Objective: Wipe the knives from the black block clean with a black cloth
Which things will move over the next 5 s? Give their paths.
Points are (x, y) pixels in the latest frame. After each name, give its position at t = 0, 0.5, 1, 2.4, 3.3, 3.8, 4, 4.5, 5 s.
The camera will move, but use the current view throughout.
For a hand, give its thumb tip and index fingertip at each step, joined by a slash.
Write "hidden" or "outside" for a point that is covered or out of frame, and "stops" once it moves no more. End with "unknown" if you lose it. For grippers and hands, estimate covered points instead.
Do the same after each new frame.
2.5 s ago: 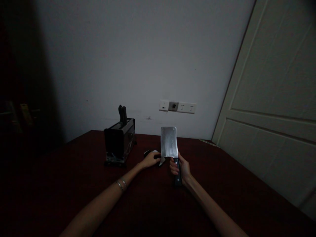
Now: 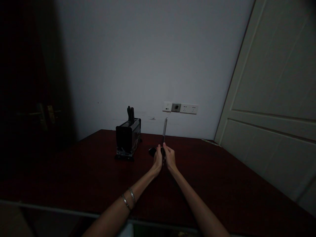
steel cleaver with black handle: (164, 139) (159, 139) (160, 139) (159, 140) (159, 140) (158, 140) (158, 141) (161, 142) (161, 143)
black cloth with pale underside: (154, 152) (154, 152) hidden (182, 132) (155, 130) (154, 125) (156, 125) (161, 122) (163, 120)
left hand: (159, 145)/(165, 150) (156, 142)/(160, 152) (154, 141)/(160, 153) (155, 142)/(155, 155) (154, 143)/(155, 157) (154, 142)/(155, 156) (154, 143)/(156, 156) (156, 144)/(158, 158) (157, 144)/(158, 158)
right hand: (164, 144)/(161, 150) (172, 142)/(164, 148) unknown

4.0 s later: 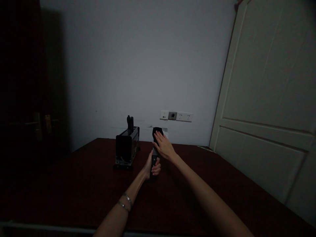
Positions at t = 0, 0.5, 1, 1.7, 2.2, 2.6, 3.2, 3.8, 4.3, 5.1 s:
black cloth with pale underside: (158, 136) (162, 133) (164, 131) (164, 139) (164, 146) (165, 140) (161, 137) (156, 144) (160, 135) (162, 144)
right hand: (154, 143)/(154, 134) (155, 141)/(156, 132) (156, 138)/(157, 129) (157, 145)/(157, 135) (160, 153)/(158, 144) (163, 146)/(160, 138) (161, 143)/(157, 136) (157, 150)/(152, 142) (158, 141)/(155, 134) (161, 150)/(157, 143)

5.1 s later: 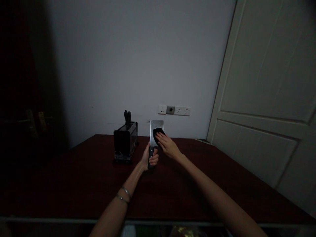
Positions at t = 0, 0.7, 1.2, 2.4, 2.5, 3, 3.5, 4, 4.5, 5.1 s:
black cloth with pale underside: (159, 136) (155, 130) (157, 128) (158, 130) (161, 127) (161, 129) (159, 136) (156, 138) (157, 133) (156, 137)
right hand: (159, 143)/(155, 136) (155, 137)/(150, 131) (155, 134)/(151, 127) (157, 134)/(153, 128) (158, 133)/(155, 126) (158, 137)/(154, 130) (162, 142)/(156, 136) (159, 145)/(153, 139) (157, 142)/(153, 135) (157, 143)/(155, 143)

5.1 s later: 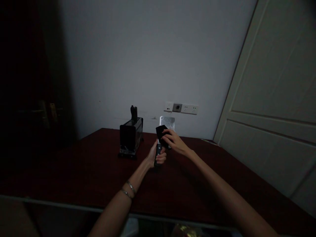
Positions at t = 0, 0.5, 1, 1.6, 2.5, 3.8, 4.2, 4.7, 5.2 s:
left hand: (158, 140)/(160, 153) (159, 140)/(161, 154) (166, 155)/(163, 153) (165, 155)/(160, 152) (163, 157)/(160, 155) (166, 156)/(161, 156) stops
right hand: (163, 140)/(161, 140) (162, 143)/(160, 140) (163, 143)/(161, 140) (157, 141)/(156, 139) (161, 146)/(155, 143) (160, 146)/(156, 141) (161, 146)/(156, 142) (160, 146)/(156, 143) (167, 134)/(166, 131)

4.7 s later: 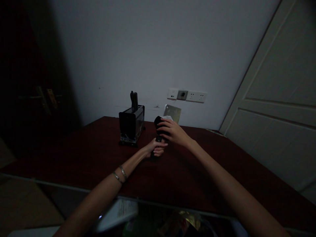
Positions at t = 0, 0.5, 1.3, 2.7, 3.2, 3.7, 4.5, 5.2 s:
steel cleaver with black handle: (168, 124) (169, 130) (166, 128) (166, 127) (161, 126) (163, 127) stops
black cloth with pale underside: (161, 124) (166, 126) (192, 139) (185, 141) (185, 141) (187, 138) (168, 125) (165, 125)
left hand: (167, 145)/(163, 145) (168, 147)/(162, 146) (159, 133)/(164, 142) (166, 139)/(164, 142) (166, 137)/(161, 142) (167, 139)/(164, 142) (168, 141)/(166, 144) (168, 141)/(166, 143)
right hand: (161, 135)/(156, 132) (169, 123)/(168, 119) (198, 134)/(197, 137) (189, 135)/(188, 137) (188, 135)/(188, 137) (191, 133)/(189, 134) (167, 134)/(164, 129) (167, 135)/(163, 131)

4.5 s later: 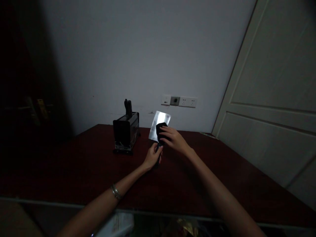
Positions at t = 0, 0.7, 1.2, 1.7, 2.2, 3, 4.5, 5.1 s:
steel cleaver with black handle: (159, 132) (158, 131) (157, 129) (159, 131) (160, 130) (158, 129) (165, 128) (173, 122)
black cloth with pale underside: (162, 131) (159, 131) (157, 131) (161, 134) (161, 134) (176, 150) (181, 155) (181, 155)
left hand: (163, 147)/(161, 150) (163, 147)/(161, 149) (163, 146)/(162, 148) (164, 148)/(162, 149) (164, 148)/(162, 149) (162, 144)/(161, 146) (170, 139)/(171, 140) (180, 136)/(191, 135)
right hand: (161, 140)/(158, 135) (162, 141)/(157, 137) (161, 140)/(157, 138) (163, 141)/(160, 138) (161, 140)/(159, 138) (173, 153)/(171, 150) (165, 149)/(164, 150) (179, 141)/(181, 149)

